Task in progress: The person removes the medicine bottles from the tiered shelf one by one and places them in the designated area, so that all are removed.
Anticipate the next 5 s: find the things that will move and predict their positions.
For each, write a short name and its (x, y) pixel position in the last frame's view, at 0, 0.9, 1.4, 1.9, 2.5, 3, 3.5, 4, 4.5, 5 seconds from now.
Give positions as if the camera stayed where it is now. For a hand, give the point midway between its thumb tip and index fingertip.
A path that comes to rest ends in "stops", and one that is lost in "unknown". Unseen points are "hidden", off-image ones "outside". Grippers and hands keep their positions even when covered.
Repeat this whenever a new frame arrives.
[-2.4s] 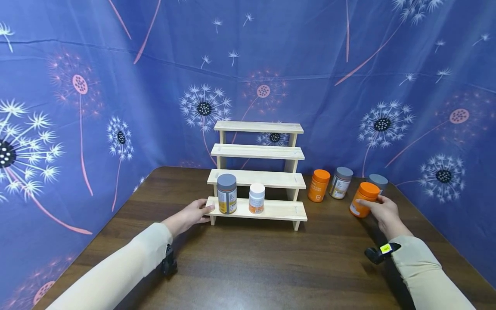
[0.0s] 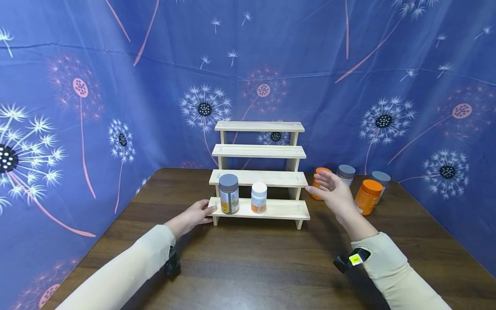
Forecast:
small white bottle with orange label: (259, 197) (259, 197) (259, 197) (259, 198) (258, 198) (260, 198) (261, 198) (266, 195) (274, 193) (288, 192)
right hand: (320, 177) (283, 185) (267, 193) (263, 195) (263, 194) (264, 193) (265, 193) (271, 189) (278, 188) (293, 187)

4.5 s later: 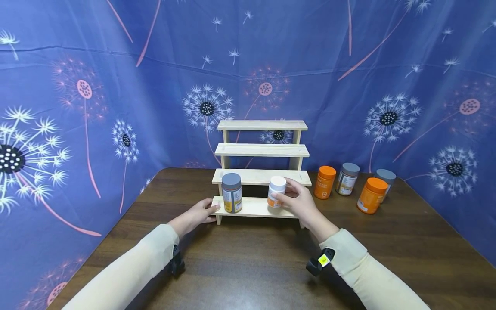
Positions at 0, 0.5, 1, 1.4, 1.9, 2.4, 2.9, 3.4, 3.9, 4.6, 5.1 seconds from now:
small white bottle with orange label: (277, 192) (291, 191) (306, 188) (317, 189) (325, 190) (335, 193) (342, 199) stops
right hand: (281, 187) (296, 185) (312, 182) (324, 183) (333, 184) (343, 188) (351, 196) (353, 197) (354, 197) (356, 187) (357, 181)

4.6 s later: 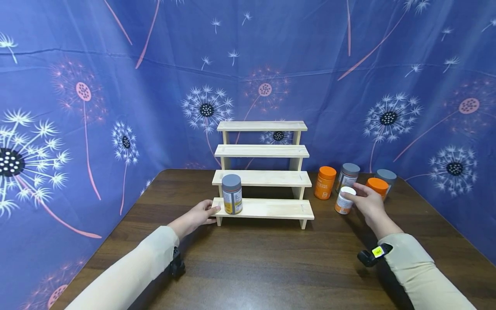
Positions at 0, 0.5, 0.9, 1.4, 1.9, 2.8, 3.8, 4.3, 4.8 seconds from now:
right hand: (356, 187) (357, 182) (358, 173) (349, 167) (325, 169) (291, 174) (248, 182) (233, 189) (233, 190)

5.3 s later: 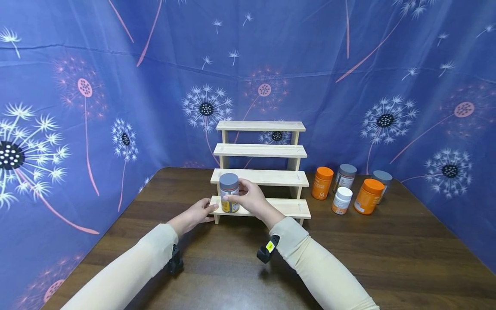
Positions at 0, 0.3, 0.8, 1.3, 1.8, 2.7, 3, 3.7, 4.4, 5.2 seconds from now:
gray bottle with yellow and white label: (229, 193) (229, 193) (229, 192) (230, 192) (236, 193) (256, 188) (264, 189) (291, 186) (326, 187) (355, 202)
right hand: (231, 189) (231, 189) (230, 189) (230, 188) (236, 189) (257, 184) (267, 183) (295, 180) (331, 181) (361, 197)

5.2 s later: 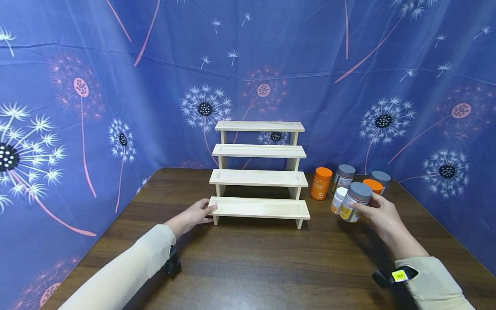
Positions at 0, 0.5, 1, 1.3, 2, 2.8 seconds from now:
gray bottle with yellow and white label: (354, 202) (362, 213) (365, 215) stops
right hand: (360, 197) (371, 207) (376, 210) (377, 212) (377, 207) unknown

